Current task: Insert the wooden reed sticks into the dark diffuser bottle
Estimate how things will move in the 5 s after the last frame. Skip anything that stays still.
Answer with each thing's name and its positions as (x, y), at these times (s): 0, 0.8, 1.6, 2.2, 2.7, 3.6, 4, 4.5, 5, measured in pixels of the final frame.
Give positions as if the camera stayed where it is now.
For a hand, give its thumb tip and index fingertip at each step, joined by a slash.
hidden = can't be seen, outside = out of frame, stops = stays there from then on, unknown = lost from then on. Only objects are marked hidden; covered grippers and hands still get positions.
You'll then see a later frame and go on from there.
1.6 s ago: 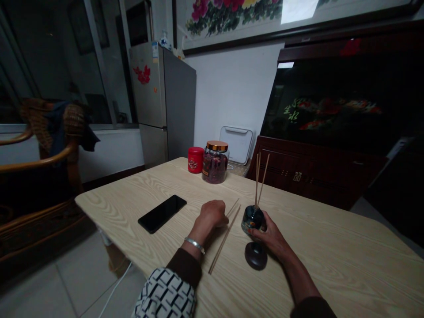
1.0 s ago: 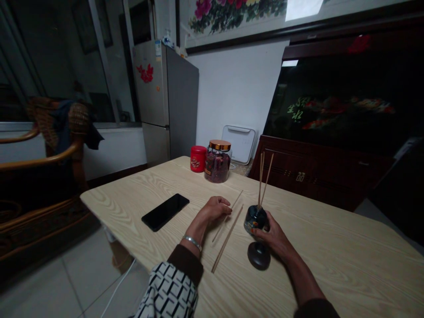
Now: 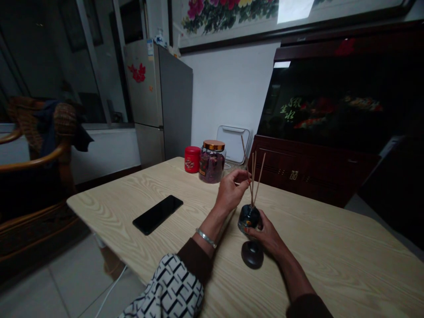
wooden reed stick: (222, 235) (222, 235) (221, 233) (229, 210) (241, 172) (257, 180) hidden hidden hidden
wooden reed stick: (223, 236) (223, 236) (223, 236) (223, 236) (223, 236) (223, 236) (223, 236) (219, 235) (218, 228)
left hand: (252, 181)/(251, 176) (232, 233)/(224, 226) (226, 227)/(224, 225) (228, 193)/(226, 193) (245, 176)/(238, 173) (253, 195)/(253, 191) (232, 227)/(225, 221) (222, 228)/(222, 225) unknown

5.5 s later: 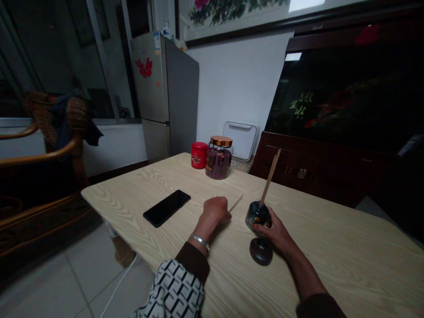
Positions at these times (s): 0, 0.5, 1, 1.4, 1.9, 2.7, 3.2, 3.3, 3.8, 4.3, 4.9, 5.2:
dark glass diffuser bottle: (258, 216) (258, 217) (259, 216) (259, 216) (260, 217) (255, 214) (255, 199) (255, 197) (260, 198) stops
wooden reed stick: (225, 217) (233, 202) (236, 162) (252, 167) (268, 175) hidden hidden hidden hidden hidden hidden hidden
left hand: (227, 216)/(227, 211) (233, 199)/(233, 194) (242, 173)/(236, 165) (256, 178)/(249, 172) (261, 199)/(263, 192) (233, 207)/(235, 203) (235, 209)/(237, 204) (235, 209)/(237, 205) (244, 214)/(247, 197) (281, 158)/(268, 106) (270, 181)/(261, 132) (249, 189)/(249, 174)
right hand: (256, 223)/(257, 207) (256, 223)/(257, 206) (255, 223)/(258, 205) (256, 223)/(258, 206) (255, 223)/(257, 206) (255, 221)/(258, 206) (253, 204)/(259, 193) (254, 202)/(258, 191) (276, 218)/(281, 202) (339, 153)/(392, 96) (327, 173)/(369, 126) (291, 195)/(293, 175)

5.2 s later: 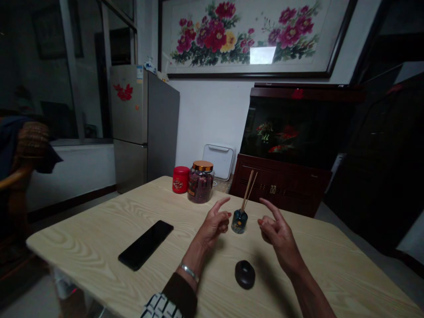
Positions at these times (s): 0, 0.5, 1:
left hand: (230, 216)/(229, 200) (224, 231)/(227, 230) (224, 233)/(227, 229)
right hand: (261, 219)/(262, 201) (239, 223)/(247, 213) (236, 228)/(241, 217)

